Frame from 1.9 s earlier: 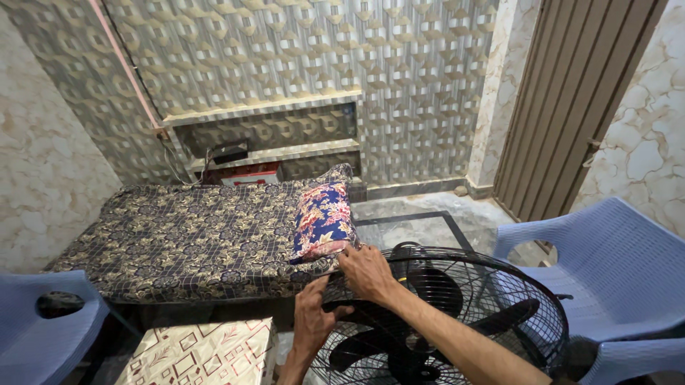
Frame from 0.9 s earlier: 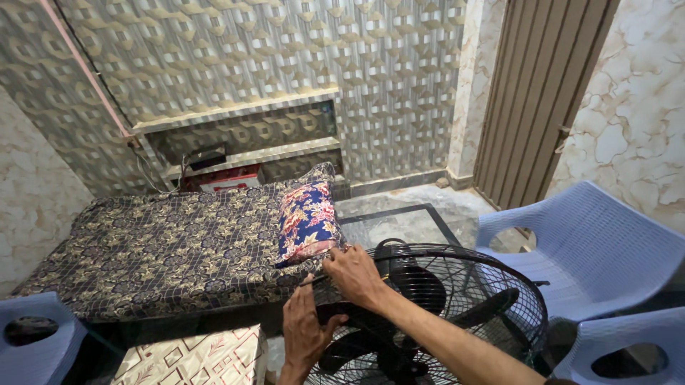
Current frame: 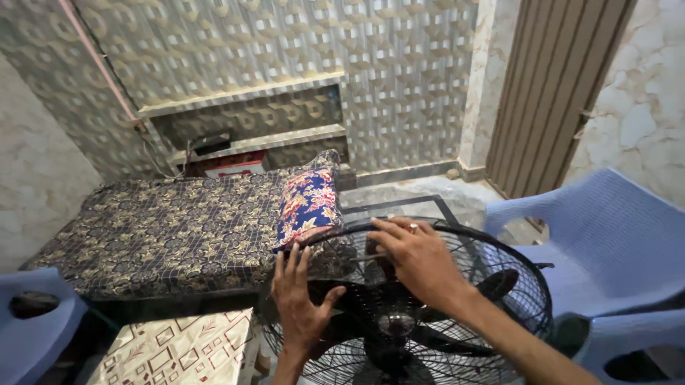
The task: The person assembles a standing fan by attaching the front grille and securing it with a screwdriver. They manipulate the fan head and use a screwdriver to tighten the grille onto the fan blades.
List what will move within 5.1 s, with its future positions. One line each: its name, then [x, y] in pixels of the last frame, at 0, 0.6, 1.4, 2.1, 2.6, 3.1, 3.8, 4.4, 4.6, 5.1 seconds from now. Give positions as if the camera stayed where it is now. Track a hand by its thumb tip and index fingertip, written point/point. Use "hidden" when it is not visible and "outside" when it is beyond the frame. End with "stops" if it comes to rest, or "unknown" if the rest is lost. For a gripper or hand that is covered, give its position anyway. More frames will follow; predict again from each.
black standing fan with wire grille: [398, 319] [419, 343] [396, 308] [395, 303] [397, 304] [396, 301] [392, 292] [392, 288] [392, 292] [392, 296]
screwdriver: [383, 256] [424, 272] [409, 278] [410, 291] [408, 294] [411, 298] [412, 310] [408, 325] [400, 318] [387, 283]
left hand: [346, 288]/[304, 249] [362, 285]/[325, 260] [377, 269]/[351, 249] [384, 285]/[362, 264] unknown
right hand: [386, 252]/[373, 233] [422, 263]/[407, 239] [404, 266]/[391, 245] [407, 279]/[394, 259] [405, 282]/[392, 263] [407, 285]/[397, 265] [414, 304]/[401, 289] [411, 312]/[395, 298] [395, 304]/[383, 288] [388, 270]/[374, 255]

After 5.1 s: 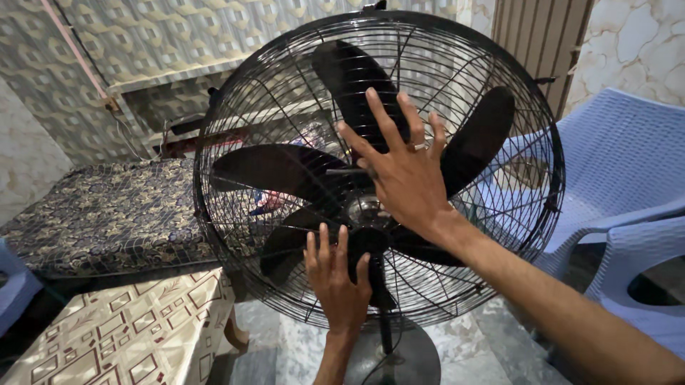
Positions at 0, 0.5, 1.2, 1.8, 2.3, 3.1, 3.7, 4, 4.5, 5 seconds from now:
screwdriver: [362, 171] [364, 169] [367, 168] [369, 165] [367, 167] [377, 167] stops
left hand: [365, 254]/[341, 228] [347, 329]/[351, 328] [352, 331]/[361, 324] [357, 338]/[367, 327] [362, 335]/[375, 325] [355, 333]/[366, 324] [356, 328]/[364, 326] [359, 327]/[365, 318] [347, 333]/[363, 324] [366, 332]/[368, 320]

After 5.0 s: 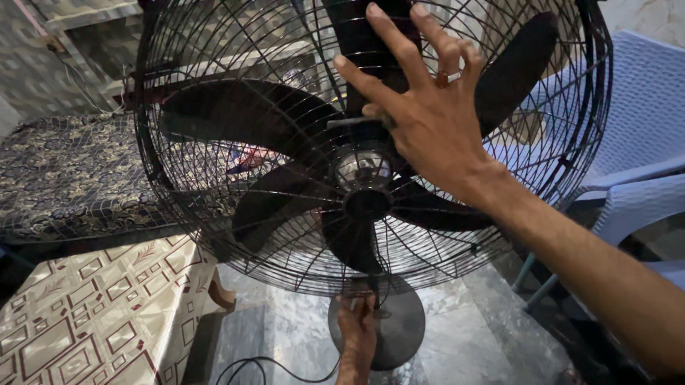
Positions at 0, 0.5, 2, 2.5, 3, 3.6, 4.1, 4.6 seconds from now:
screwdriver: [375, 119] [374, 118] [376, 117] [374, 118] [376, 117] [384, 112] stops
left hand: [356, 299]/[358, 286] [344, 291]/[353, 286] [343, 295]/[355, 285] [341, 297]/[352, 287] [344, 297]/[351, 289] [359, 290]/[358, 282] [353, 289]/[351, 281] [349, 287]/[349, 284]
right hand: [368, 104]/[345, 75] [373, 104]/[347, 70] [375, 105]/[349, 75] [376, 104]/[351, 75] [374, 105]/[349, 77] [386, 99]/[359, 73] [386, 99]/[360, 72] [382, 97]/[356, 67]

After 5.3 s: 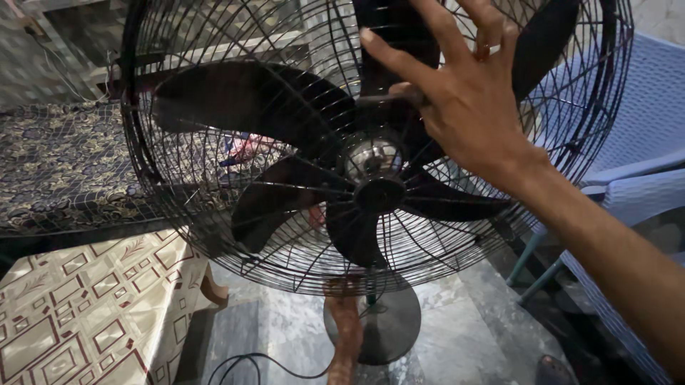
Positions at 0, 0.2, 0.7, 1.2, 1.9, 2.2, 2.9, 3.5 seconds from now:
right hand: [400, 87]/[375, 53] [403, 88]/[373, 52] [407, 84]/[379, 54] [412, 83]/[372, 53] [419, 78]/[378, 50] [418, 77]/[376, 50] [416, 90]/[387, 58] [430, 75]/[381, 45]

